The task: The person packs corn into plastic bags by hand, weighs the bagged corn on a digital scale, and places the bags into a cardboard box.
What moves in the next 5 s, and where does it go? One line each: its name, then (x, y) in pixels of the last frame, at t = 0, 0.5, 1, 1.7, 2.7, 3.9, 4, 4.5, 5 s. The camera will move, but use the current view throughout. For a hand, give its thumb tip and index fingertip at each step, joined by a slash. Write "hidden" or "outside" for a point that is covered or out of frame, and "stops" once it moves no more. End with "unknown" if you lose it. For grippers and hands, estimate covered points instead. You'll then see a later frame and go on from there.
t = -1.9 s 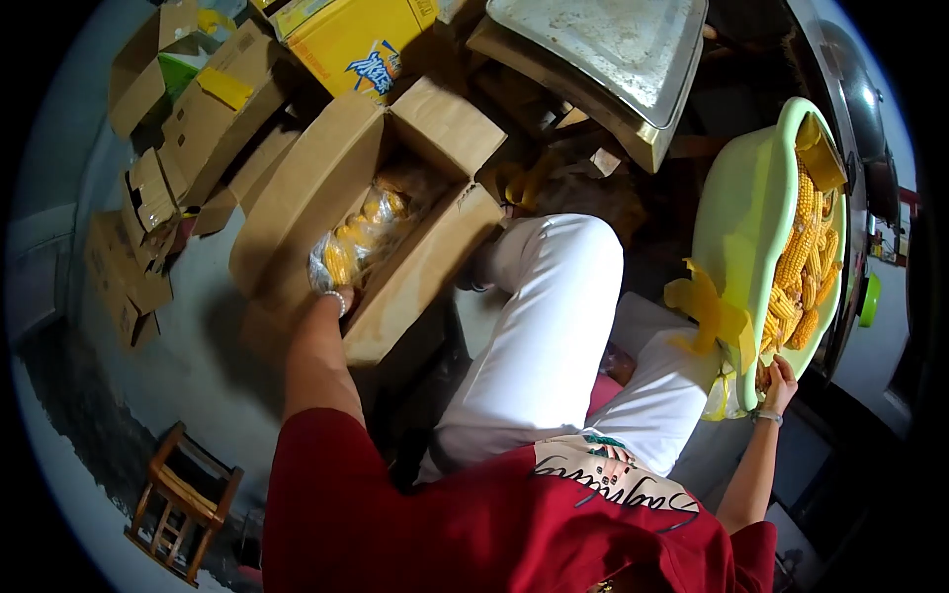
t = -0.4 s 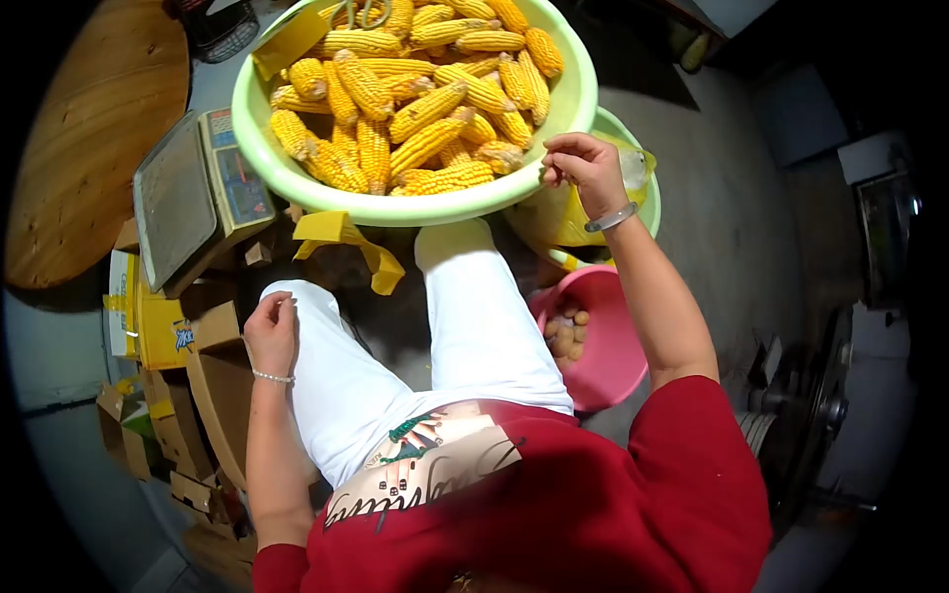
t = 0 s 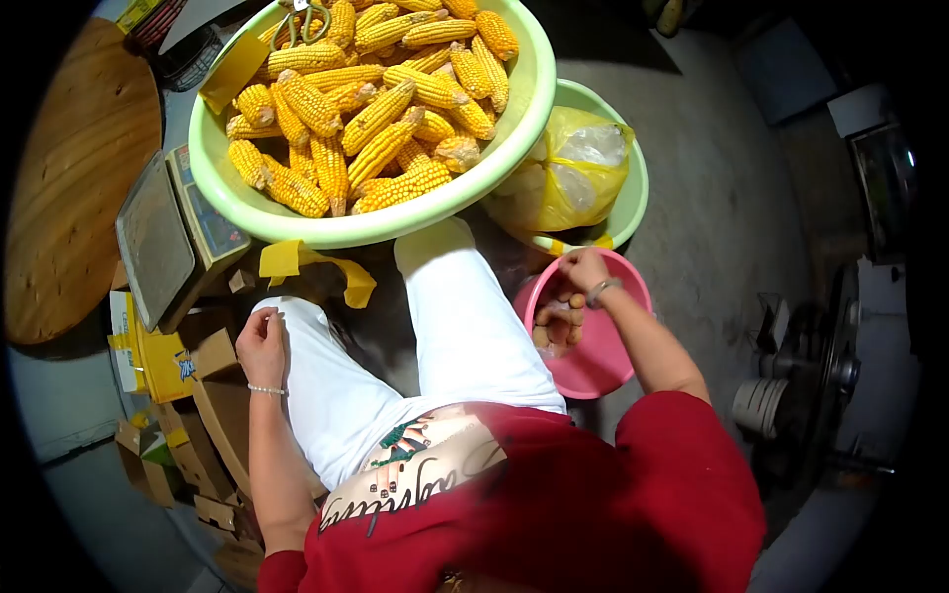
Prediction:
clear plastic bag: hidden hidden hidden hidden hidden (601, 139) (612, 129) (537, 124) (328, 250)
left hand: (275, 316)/(275, 312) (273, 309)/(276, 307) (271, 311)/(274, 309) (281, 296)/(280, 292) (258, 311)/(261, 326) (267, 303)/(270, 312) (262, 302)/(266, 310) (308, 285)/(282, 248) (294, 275)/(300, 257)
right hand: (561, 260)/(562, 264) (527, 300)/(533, 297) (560, 303)/(559, 295) (536, 335)/(539, 332) (571, 156)/(575, 170) (631, 132)/(628, 133) (644, 129)/(641, 128) (562, 72)/(547, 55) (372, 124)/(365, 122)

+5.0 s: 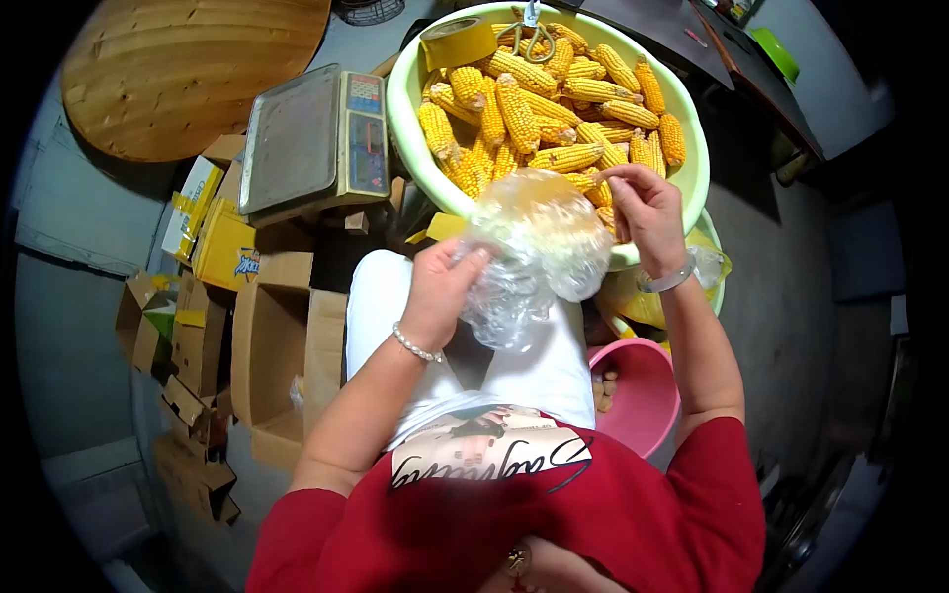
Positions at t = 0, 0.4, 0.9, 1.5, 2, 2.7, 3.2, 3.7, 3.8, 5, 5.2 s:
clear plastic bag: (531, 252) (498, 241) (529, 222) (513, 206) (542, 207) (561, 202) (548, 189) (543, 192) (538, 197) (522, 193) (529, 190)
yellow corn cob: (601, 145) (601, 145) (601, 145) (601, 145) (601, 145) (601, 145) (599, 139) (585, 119) (536, 155) (522, 192) (530, 188)
left hand: (490, 255)/(500, 243) (485, 235)/(496, 230) (455, 234)/(449, 232) (473, 192)/(478, 180) (500, 199)/(491, 179) (501, 172)/(488, 174) (490, 146)/(478, 151) (493, 144)/(479, 149) (494, 141)/(480, 147) (494, 156)/(482, 160) (487, 151)/(475, 154)
right hand: (613, 183)/(606, 176) (524, 258)/(516, 231) (598, 185)/(592, 168) (559, 195)/(548, 176) (578, 186)/(581, 188) (614, 152)/(618, 144) (605, 161)/(612, 152) (593, 141)/(579, 107) (549, 180)/(529, 142) (540, 206)/(544, 189) (579, 218)/(572, 197)

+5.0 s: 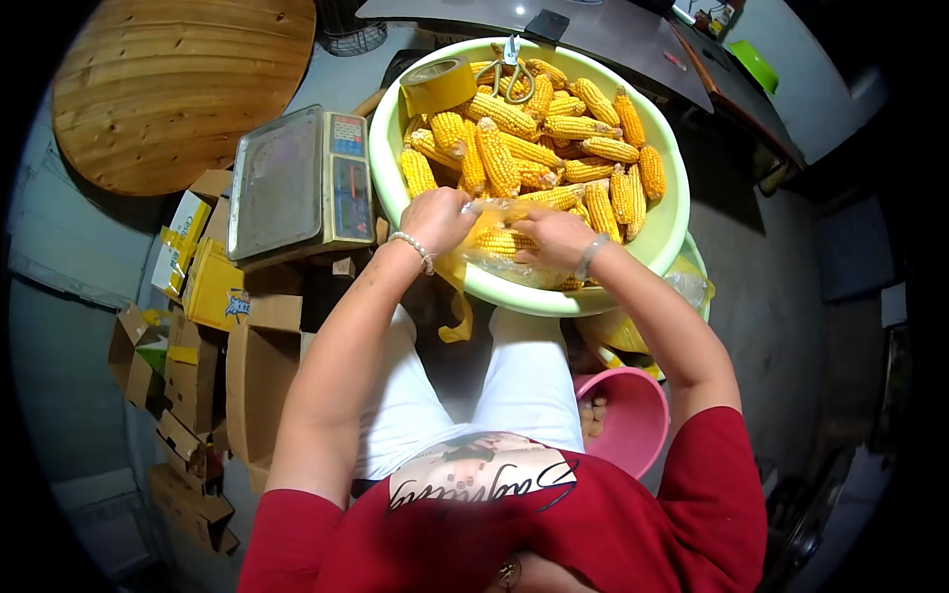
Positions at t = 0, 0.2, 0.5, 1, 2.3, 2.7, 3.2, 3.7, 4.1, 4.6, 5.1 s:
clear plastic bag: (504, 245) (510, 243) (517, 241) (546, 231) (550, 252) (556, 252) (547, 245) (526, 201) (351, 124) (270, 169) (268, 161)
yellow corn cob: (504, 242) (512, 240) (521, 245) (529, 247) (544, 263) (543, 261) (541, 258) (528, 230) (357, 155) (279, 179) (273, 172)
left hand: (475, 211)/(464, 214) (469, 207)/(456, 209) (464, 194)/(453, 199) (512, 188)/(511, 193) (575, 236)/(557, 214) (569, 231)/(566, 228) (558, 208)/(550, 210) (546, 108)/(544, 137) (329, 33)/(338, 45) (240, 117)/(244, 120) (239, 110)/(241, 110)
right hand: (521, 256)/(525, 237) (560, 267)/(553, 244) (594, 254)/(590, 253) (619, 189)/(620, 182) (570, 226)/(556, 190) (567, 220)/(558, 191) (604, 259)/(604, 250) unknown

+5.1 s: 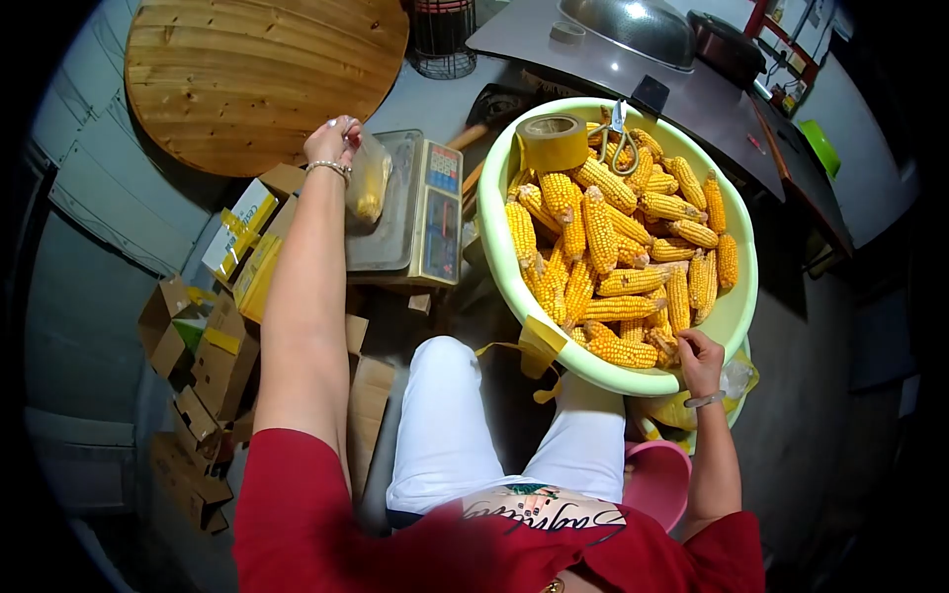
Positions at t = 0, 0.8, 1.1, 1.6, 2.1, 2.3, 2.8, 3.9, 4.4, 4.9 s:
left hand: (344, 118)/(347, 120) (370, 179)/(360, 181) (383, 205)/(369, 196) (365, 228)/(352, 219) (458, 366)/(462, 363) (477, 383)/(478, 378) (469, 378)/(471, 376) (451, 378)/(453, 376) (452, 380)/(454, 376) (460, 384)/(463, 381)
right hand: (682, 340)/(682, 336) (682, 340)/(682, 336) (683, 340)/(683, 336) (683, 340)/(682, 335) (686, 334)/(684, 330) (687, 334)/(686, 330) (699, 319)/(698, 316) stops

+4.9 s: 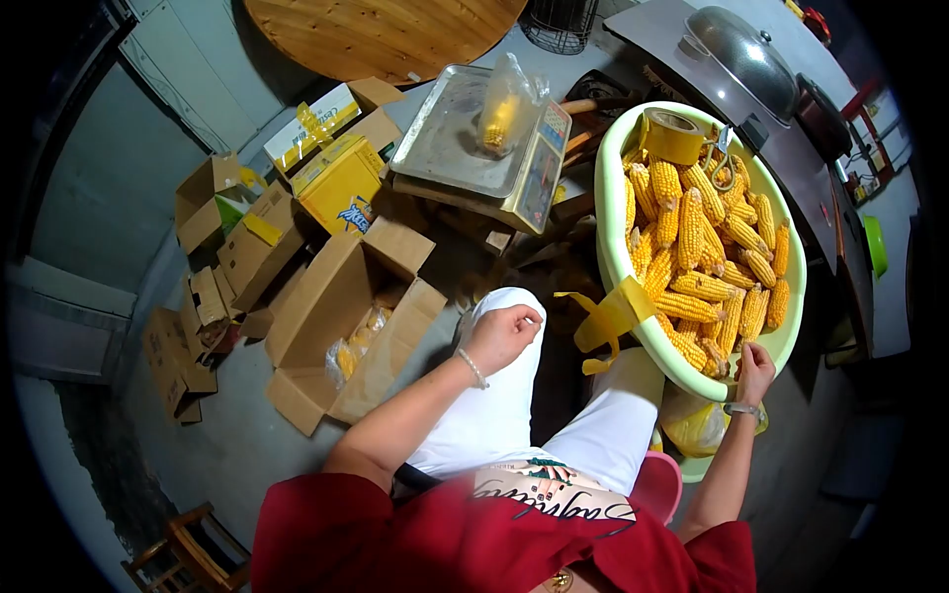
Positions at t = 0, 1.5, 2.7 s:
left hand: (535, 327)/(537, 325) (559, 150)/(562, 142) (514, 138)/(490, 127)

